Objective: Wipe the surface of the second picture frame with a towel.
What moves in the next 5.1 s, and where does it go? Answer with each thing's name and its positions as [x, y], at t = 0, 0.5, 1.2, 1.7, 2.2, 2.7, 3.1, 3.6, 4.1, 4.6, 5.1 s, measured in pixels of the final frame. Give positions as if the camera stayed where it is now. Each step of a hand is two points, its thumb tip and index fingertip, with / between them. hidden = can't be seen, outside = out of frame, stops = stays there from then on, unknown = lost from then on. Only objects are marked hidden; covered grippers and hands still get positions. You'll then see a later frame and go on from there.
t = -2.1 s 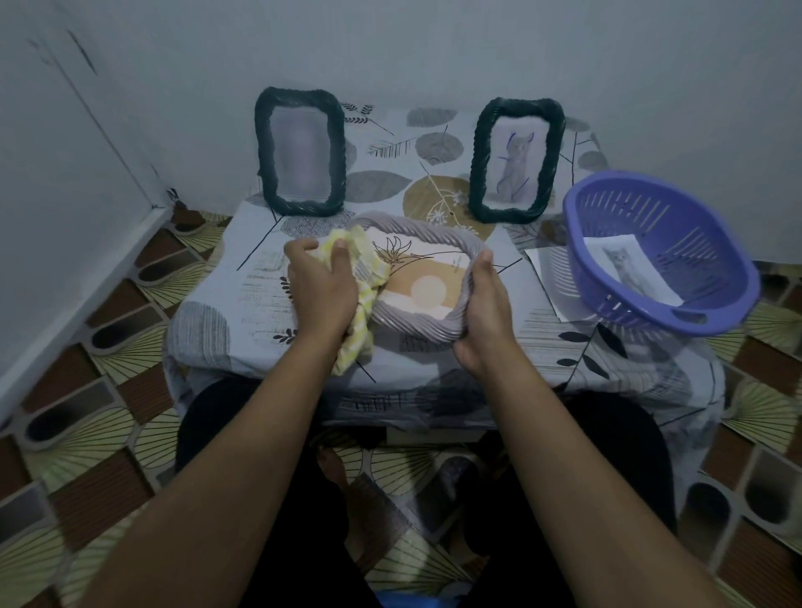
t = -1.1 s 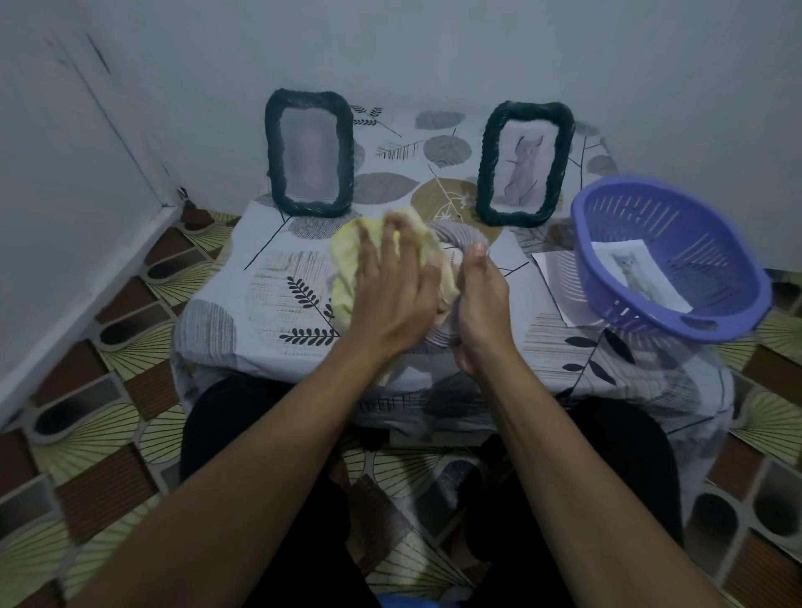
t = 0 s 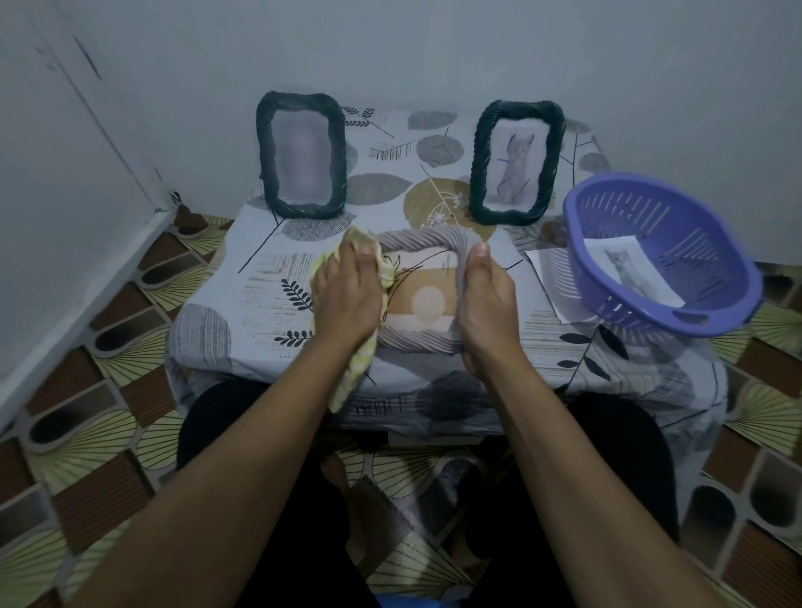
gray picture frame with flower print: [407, 290] [423, 283] [416, 271] [413, 279] [410, 280] [421, 284] [419, 282] [405, 285] [423, 285] [440, 272] [408, 294]
yellow striped towel: [353, 303] [371, 312] [347, 296] [370, 286] [381, 284] [386, 289] [353, 303] [372, 288] [356, 316] [375, 312] [355, 298]
left hand: [363, 246]/[344, 230] [399, 278]/[381, 237] [375, 261]/[363, 219] [418, 265]/[388, 219] [436, 257]/[395, 214] [438, 263]/[401, 226] [380, 258]/[349, 220] [426, 273]/[403, 222] [394, 296]/[375, 250] [413, 328]/[422, 280] [373, 244]/[358, 215]
right hand: [478, 242]/[439, 259] [501, 246]/[466, 261] [495, 241]/[455, 256] [484, 246]/[441, 257] [477, 263]/[428, 279] [498, 255]/[452, 269] [498, 252]/[457, 270] [466, 256]/[424, 269] [500, 256]/[457, 267] [521, 251]/[480, 255] [486, 257]/[447, 266]

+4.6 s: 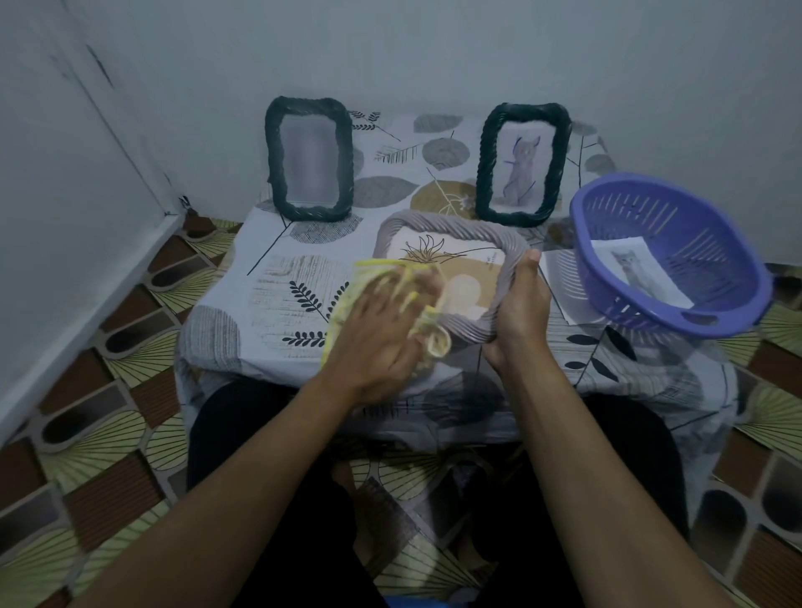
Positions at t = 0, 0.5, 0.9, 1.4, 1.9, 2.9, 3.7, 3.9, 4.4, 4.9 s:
gray picture frame with flower print: [447, 273] [416, 295] [431, 263] [413, 244] [431, 276] [425, 283] [398, 299] [401, 300] [404, 300] [430, 290]
yellow striped towel: [382, 313] [363, 300] [385, 326] [379, 316] [387, 320] [390, 329] [370, 313] [384, 304] [393, 309] [424, 340]
left hand: [420, 329]/[429, 282] [381, 246]/[366, 217] [376, 268]/[343, 251] [368, 245]/[379, 246] [409, 280]/[390, 251] [411, 307]/[408, 258] [385, 262]/[359, 226] [423, 264]/[410, 218] [433, 252]/[428, 207] [442, 329]/[448, 280]
right hand: [528, 253]/[487, 257] [494, 258]/[454, 268] [512, 252]/[476, 245] [480, 275]/[470, 267] [487, 250]/[433, 253] [474, 258]/[433, 264] [447, 271]/[409, 274] [438, 264]/[398, 272] [454, 264]/[404, 260] [479, 260]/[442, 270]

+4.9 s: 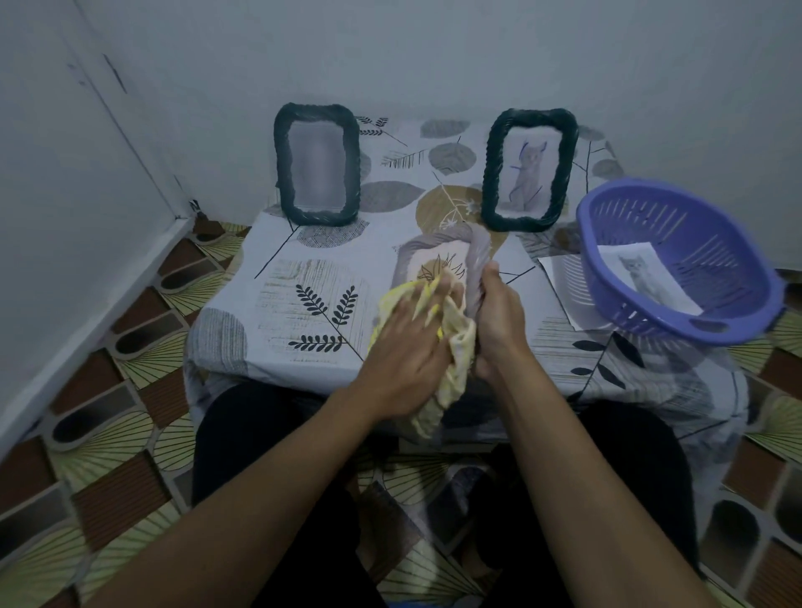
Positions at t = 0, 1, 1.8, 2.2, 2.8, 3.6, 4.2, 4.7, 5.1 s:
gray picture frame with flower print: [435, 295] [402, 298] [404, 301] [404, 307] [447, 281] [476, 281] [429, 294] [438, 277] [428, 266]
yellow striped towel: [429, 345] [367, 315] [378, 312] [380, 326] [402, 342] [372, 341] [309, 297] [289, 286] [289, 286]
left hand: [447, 333]/[453, 285] [368, 250]/[355, 209] [365, 239]/[371, 229] [406, 259]/[410, 220] [435, 333]/[438, 302] [391, 314]/[373, 288] [318, 279]/[294, 263] [382, 268]/[378, 258] [391, 290]/[377, 265]
right hand: [484, 265]/[447, 275] [458, 256]/[426, 285] [455, 254]/[430, 297] [455, 262]/[425, 281] [505, 264]/[475, 269] [532, 282]/[505, 277] [483, 279]/[453, 284] [497, 271]/[466, 270] [474, 282]/[471, 269]

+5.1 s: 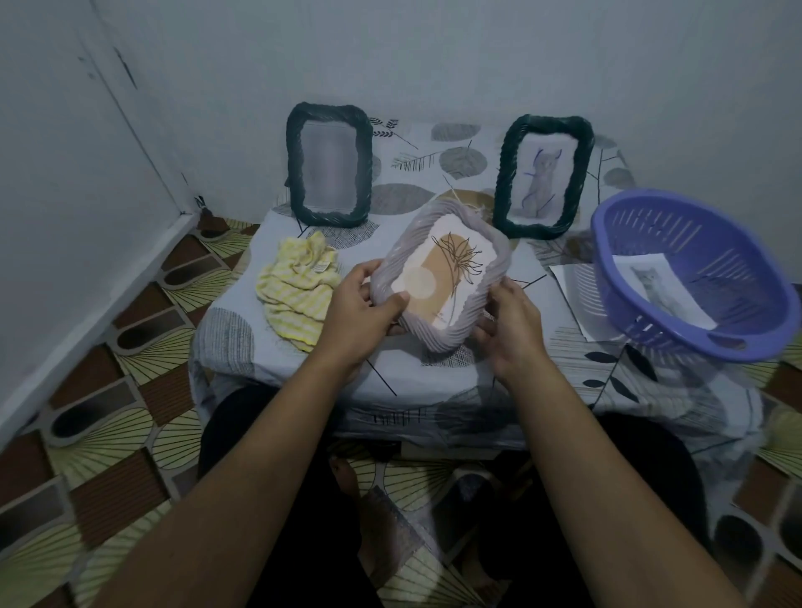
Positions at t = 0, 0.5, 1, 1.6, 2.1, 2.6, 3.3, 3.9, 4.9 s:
gray picture frame with flower print: [441, 272] [464, 266] [470, 275] [461, 285] [460, 281] [495, 267] [453, 248] [436, 199] [433, 174]
left hand: [403, 296]/[389, 269] [431, 298]/[429, 286] [453, 347]/[464, 327] [460, 316]/[427, 265] [448, 281]/[429, 272] [451, 277]/[457, 278] [409, 260]/[408, 271] [385, 177]/[424, 197] [388, 166]/[413, 178]
right hand: [487, 290]/[484, 276] [503, 239]/[469, 247] [493, 272]/[487, 264] [485, 277]/[474, 271] [496, 258]/[477, 255] [475, 290]/[459, 287] [482, 240]/[479, 232] [466, 192]/[479, 174] [462, 185]/[472, 164]

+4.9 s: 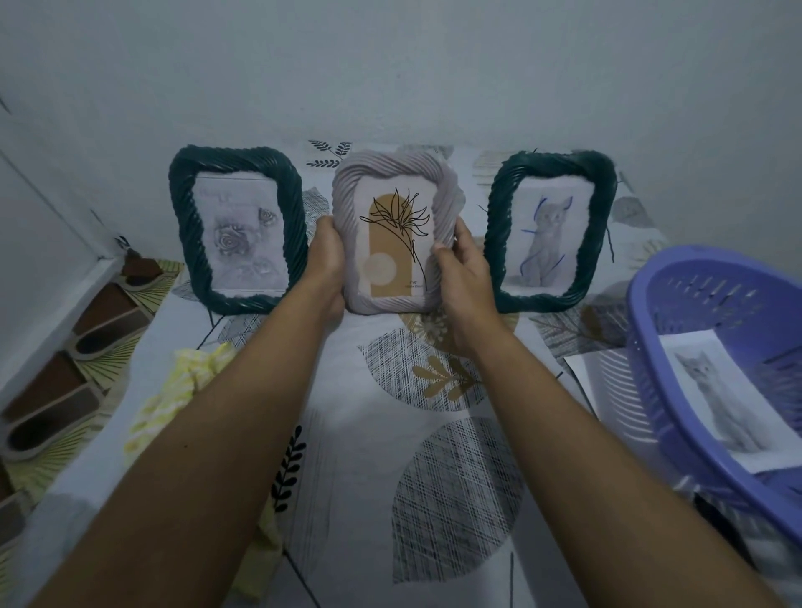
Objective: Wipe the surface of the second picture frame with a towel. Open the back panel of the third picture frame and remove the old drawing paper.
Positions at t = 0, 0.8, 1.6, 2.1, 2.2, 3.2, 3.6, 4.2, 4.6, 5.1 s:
green picture frame with cat drawing: [548, 232] [548, 232] [546, 233] [540, 237] [541, 243] [441, 354] [454, 383] [428, 434] [438, 432] [456, 444]
left hand: [332, 224]/[370, 234] [316, 225]/[352, 251] [514, 307]/[483, 225] [499, 292]/[497, 246] [492, 295]/[494, 249] [377, 431]/[398, 400] [411, 473]/[424, 435] [334, 396]/[367, 421] [378, 405]/[386, 404] [445, 463]/[411, 414]
right hand: [437, 250]/[449, 216] [413, 280]/[463, 249] [549, 307]/[597, 288] [570, 300]/[577, 280] [566, 304]/[578, 284] [504, 375]/[513, 339] [461, 382]/[464, 367] [517, 375]/[523, 375] [503, 379]/[498, 353] [459, 452]/[503, 382]

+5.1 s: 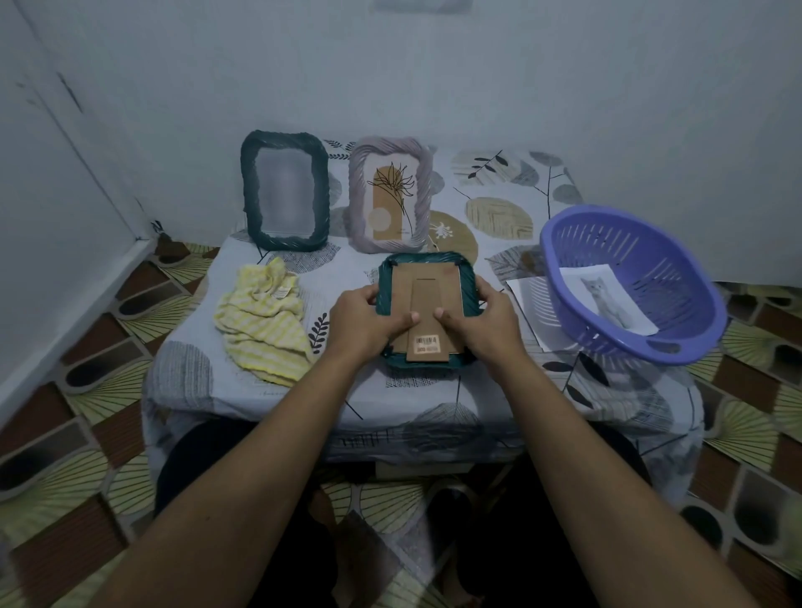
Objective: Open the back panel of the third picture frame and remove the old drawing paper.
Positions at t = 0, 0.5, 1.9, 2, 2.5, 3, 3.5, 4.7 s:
green picture frame with cat drawing: [426, 310] [429, 325] stops
left hand: [418, 316]/[398, 294] [424, 330]/[399, 316] [397, 273]/[397, 279] [398, 271]/[395, 277] [418, 308]/[379, 277] [425, 322]/[380, 278] stops
right hand: [427, 308]/[459, 283] [438, 320]/[468, 300] [437, 318]/[445, 288] [437, 318]/[445, 288] [437, 319]/[445, 289] [445, 301]/[461, 270] [450, 276]/[463, 284] [446, 321]/[454, 291]

